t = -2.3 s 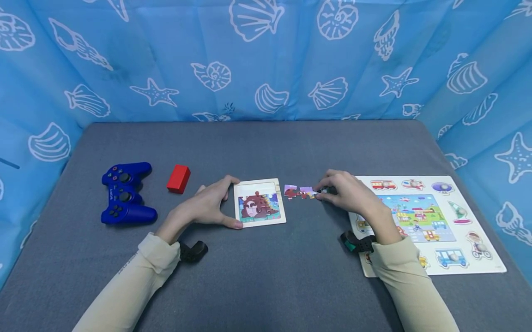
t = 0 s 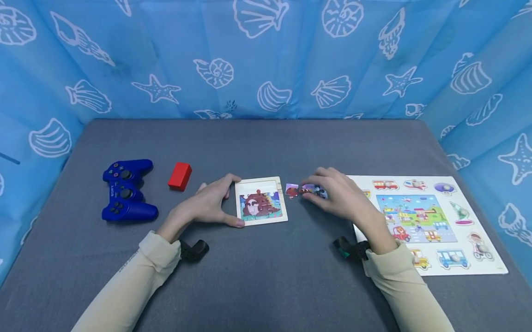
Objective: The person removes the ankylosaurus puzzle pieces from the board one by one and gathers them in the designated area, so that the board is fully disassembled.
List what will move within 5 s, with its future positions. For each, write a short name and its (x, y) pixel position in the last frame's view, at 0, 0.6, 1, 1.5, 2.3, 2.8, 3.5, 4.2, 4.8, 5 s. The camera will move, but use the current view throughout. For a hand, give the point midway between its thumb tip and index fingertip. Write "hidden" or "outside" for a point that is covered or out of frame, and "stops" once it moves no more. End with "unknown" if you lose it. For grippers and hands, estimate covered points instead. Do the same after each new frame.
puzzle piece with dinosaur face: (249, 203) (249, 203) (249, 203) (247, 203) (249, 202) (285, 199) (293, 206) (295, 210) hidden hidden
right hand: (307, 192) (264, 201) (247, 207) (247, 204) (253, 203) (286, 196) (295, 205) (294, 211) (263, 207) (261, 211)

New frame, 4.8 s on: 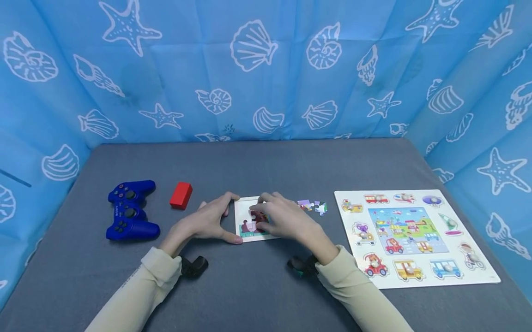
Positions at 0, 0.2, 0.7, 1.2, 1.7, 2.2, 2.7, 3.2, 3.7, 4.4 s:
dark red center puzzle piece: (257, 216) (257, 216) (257, 216) (257, 217) (257, 217) (258, 217) (257, 217) (258, 216) (263, 214) (286, 215)
right hand: (260, 221) (258, 224) (258, 222) (256, 221) (261, 220) (262, 221) (262, 220) (260, 218) (265, 214) (288, 214)

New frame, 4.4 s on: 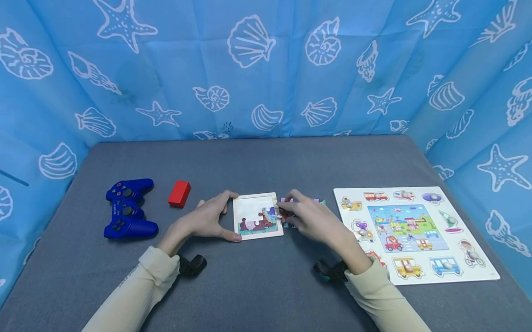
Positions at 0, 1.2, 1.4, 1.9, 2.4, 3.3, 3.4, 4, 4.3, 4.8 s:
dark red center puzzle piece: (285, 213) (307, 218) stops
right hand: (287, 212) (312, 218) (312, 219) (312, 220) (308, 220) (278, 220) (277, 220) (271, 221) (268, 217) (268, 217)

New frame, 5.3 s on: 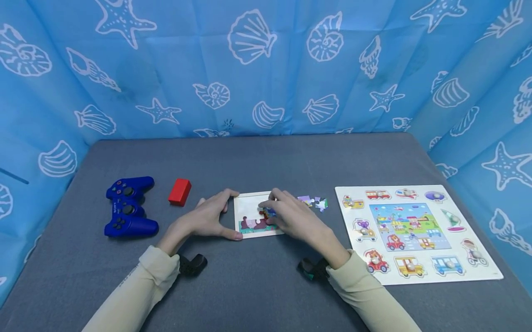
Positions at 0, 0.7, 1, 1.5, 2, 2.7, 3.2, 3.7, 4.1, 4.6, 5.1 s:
blue and brown edge puzzle piece: (269, 211) (268, 213) (268, 213) (268, 213) (269, 214) (276, 212) (307, 208) (323, 212) (326, 216) (327, 218) hidden
right hand: (268, 215) (269, 217) (270, 215) (268, 214) (267, 214) (276, 213) (309, 208) (327, 211) (329, 214) (329, 217) (313, 212)

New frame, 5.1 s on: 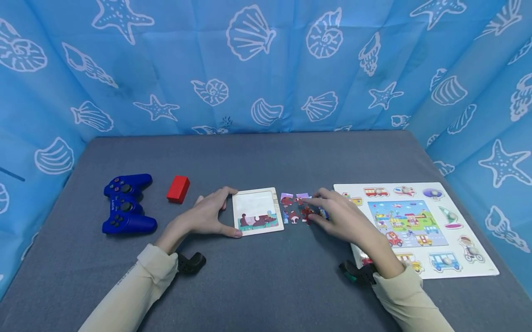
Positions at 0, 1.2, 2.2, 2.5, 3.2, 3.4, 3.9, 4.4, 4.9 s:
teal and maroon corner puzzle piece: (244, 224) (244, 224) (242, 222) (243, 222) (252, 220) (258, 219) (261, 231) (279, 239) (294, 236)
right hand: (311, 209) (251, 224) (246, 224) (247, 225) (256, 219) (262, 218) (266, 230) (285, 238) (301, 235)

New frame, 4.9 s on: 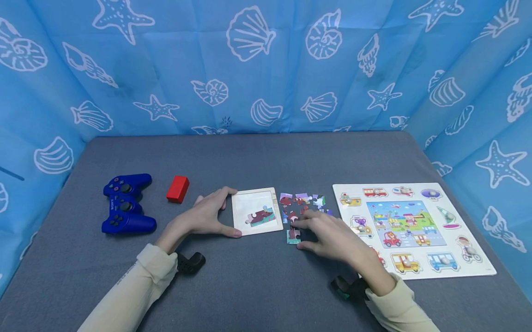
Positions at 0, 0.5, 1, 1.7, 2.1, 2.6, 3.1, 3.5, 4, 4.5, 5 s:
pink, maroon and teal edge puzzle piece: (255, 219) (255, 219) (254, 218) (254, 221) (254, 221) (254, 221) (253, 222) (254, 224) (261, 226) (295, 226) (310, 233)
right hand: (300, 235) (286, 228) (257, 224) (259, 226) (259, 224) (259, 225) (257, 224) (260, 226) (266, 228) (295, 224) (313, 234)

